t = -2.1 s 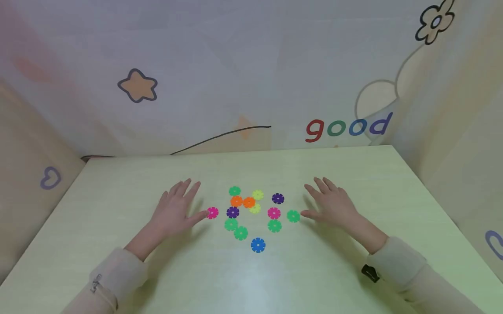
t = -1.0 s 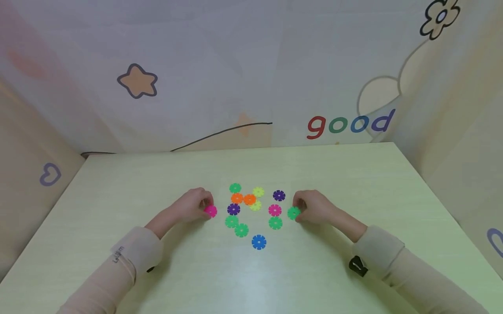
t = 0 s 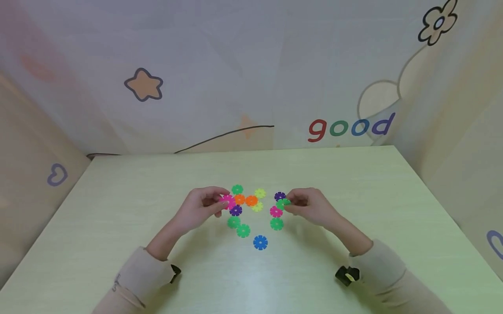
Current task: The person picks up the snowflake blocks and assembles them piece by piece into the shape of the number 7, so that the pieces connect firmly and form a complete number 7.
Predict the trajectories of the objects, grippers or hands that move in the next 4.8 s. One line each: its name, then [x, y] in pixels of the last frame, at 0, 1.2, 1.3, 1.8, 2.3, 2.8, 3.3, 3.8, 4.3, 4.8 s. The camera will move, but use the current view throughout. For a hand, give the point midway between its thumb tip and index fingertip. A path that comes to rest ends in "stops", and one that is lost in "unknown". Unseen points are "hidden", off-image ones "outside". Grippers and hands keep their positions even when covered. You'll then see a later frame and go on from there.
pink snowflake block: [228, 202] [250, 200] [251, 201] [254, 206] [254, 209] [254, 210] [255, 211] [247, 211] stops
green snowflake block: [283, 204] [268, 198] [268, 200] [269, 205] [270, 207] [270, 209] [269, 211] [261, 211] stops
left hand: [234, 198] [253, 195] [253, 196] [258, 200] [259, 202] [260, 205] [260, 205] [252, 205] stops
right hand: [284, 204] [270, 199] [269, 200] [269, 206] [271, 210] [269, 211] [267, 213] [278, 201] [283, 191] [280, 193]

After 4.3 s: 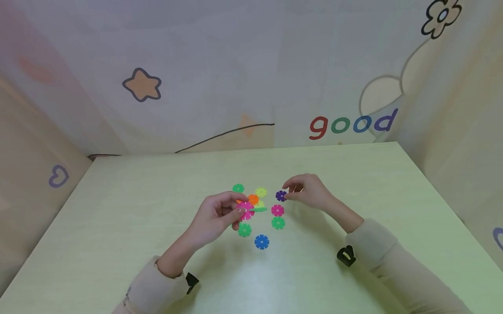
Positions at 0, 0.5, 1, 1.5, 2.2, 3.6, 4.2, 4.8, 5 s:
purple snowflake block: [281, 195] [281, 195] [281, 196] [284, 199] [286, 198] [283, 202] [278, 206] [276, 209] [277, 210]
right hand: [284, 191] [281, 192] [280, 194] [283, 194] [285, 194] [282, 199] [277, 202] [276, 208] [275, 210]

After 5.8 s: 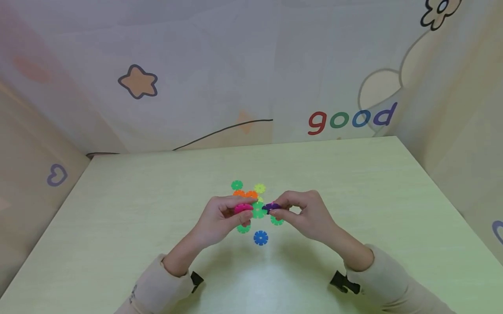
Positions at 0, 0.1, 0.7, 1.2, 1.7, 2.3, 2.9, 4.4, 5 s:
pink snowflake block: [244, 208] [244, 208] [240, 210] [230, 206] [228, 205] [228, 206] [228, 206] [230, 206] [232, 205]
green snowflake block: [259, 210] [259, 209] [254, 210] [244, 205] [243, 204] [242, 205] [242, 205] [245, 205] [247, 204]
purple snowflake block: [272, 208] [272, 206] [268, 208] [258, 203] [257, 202] [257, 203] [257, 203] [259, 203] [261, 203]
pink snowflake block: [276, 207] [276, 207] [276, 207] [276, 207] [276, 207] [277, 207] [282, 204] [291, 200] [283, 203]
left hand: [258, 205] [258, 205] [258, 207] [248, 203] stops
right hand: [272, 209] [273, 208] [274, 208] [282, 196] [279, 197] [277, 202] [282, 200] [289, 196] [282, 197]

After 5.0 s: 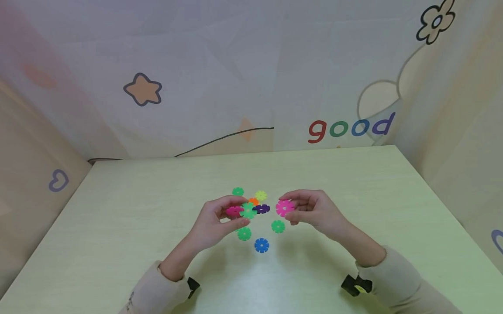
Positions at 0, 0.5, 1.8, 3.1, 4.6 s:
pink snowflake block: [234, 211] [237, 212] [238, 214] [223, 205] [219, 206]
green snowflake block: [248, 210] [251, 212] [252, 214] [237, 205] [234, 206]
purple snowflake block: [263, 208] [265, 211] [266, 212] [250, 202] [247, 204]
pink snowflake block: [284, 208] [279, 211] [278, 212] [263, 203] [260, 204]
left hand: [252, 207] [254, 209] [256, 212] [241, 203] [238, 204]
right hand: [283, 203] [277, 206] [274, 208] [284, 204] [279, 221]

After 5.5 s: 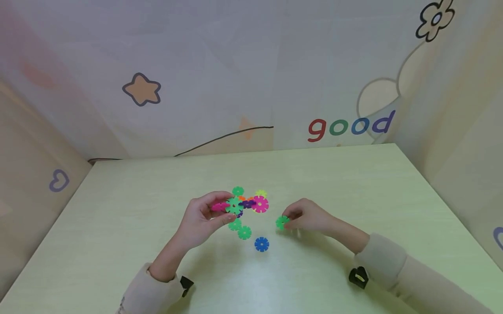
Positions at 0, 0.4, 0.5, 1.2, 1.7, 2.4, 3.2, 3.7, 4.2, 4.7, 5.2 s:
pink snowflake block: [219, 207] [219, 207] [219, 207] [221, 206] [223, 208] [225, 209] [223, 215] [222, 215] [223, 215] [226, 215] [228, 218]
green snowflake block: [234, 206] [234, 207] [234, 206] [235, 206] [237, 207] [240, 209] [233, 216] [232, 216] [234, 213] [238, 214] [240, 216]
purple snowflake block: [248, 204] [248, 205] [248, 204] [249, 205] [251, 206] [253, 208] [248, 214] [247, 214] [249, 211] stops
pink snowflake block: [260, 204] [260, 205] [260, 204] [261, 205] [264, 206] [265, 208] [260, 214] [260, 215] [262, 211] [263, 209] [263, 207]
green snowflake block: [282, 222] [285, 220] [285, 219] [286, 209] [284, 206] [280, 205] [276, 211] [274, 213] [275, 207] [276, 204] [275, 203]
left hand: [239, 205] [239, 205] [239, 204] [240, 204] [242, 205] [245, 207] [252, 212] [252, 212] [251, 210] [244, 195] [245, 197]
right hand: [283, 221] [285, 218] [285, 216] [285, 208] [284, 204] [279, 205] [274, 212] [272, 213] [273, 209] [274, 205] [275, 201]

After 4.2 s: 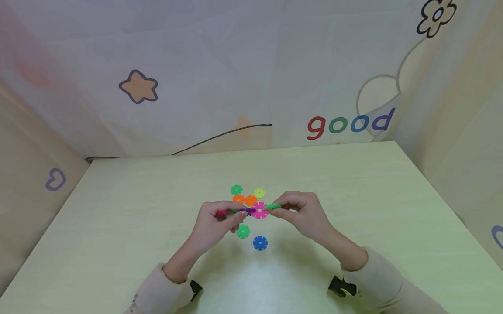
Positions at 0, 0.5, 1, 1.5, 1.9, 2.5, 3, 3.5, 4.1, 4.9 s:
pink snowflake block: [222, 214] [225, 214] [227, 218] [231, 229] [239, 244] [243, 253] [239, 249] [231, 245] stops
green snowflake block: [233, 212] [237, 213] [238, 215] [243, 222] [245, 233] [246, 240] [240, 234] [233, 230] stops
purple snowflake block: [248, 210] [249, 210] [250, 211] [253, 214] [251, 220] [248, 226] [242, 221] [234, 215] stops
pink snowflake block: [260, 210] [262, 208] [262, 206] [261, 206] [258, 210] [252, 214] [243, 209] [235, 204] stops
green snowflake block: [273, 207] [274, 204] [274, 202] [271, 198] [263, 200] [254, 203] [246, 197] [236, 194] stops
left hand: [250, 209] [243, 194] [244, 196] [249, 207] [255, 211] [259, 207] [251, 200] [241, 197] stops
right hand: [272, 208] [273, 204] [274, 200] [272, 193] [265, 194] [261, 198] [266, 195] [266, 216] [262, 231] [268, 238]

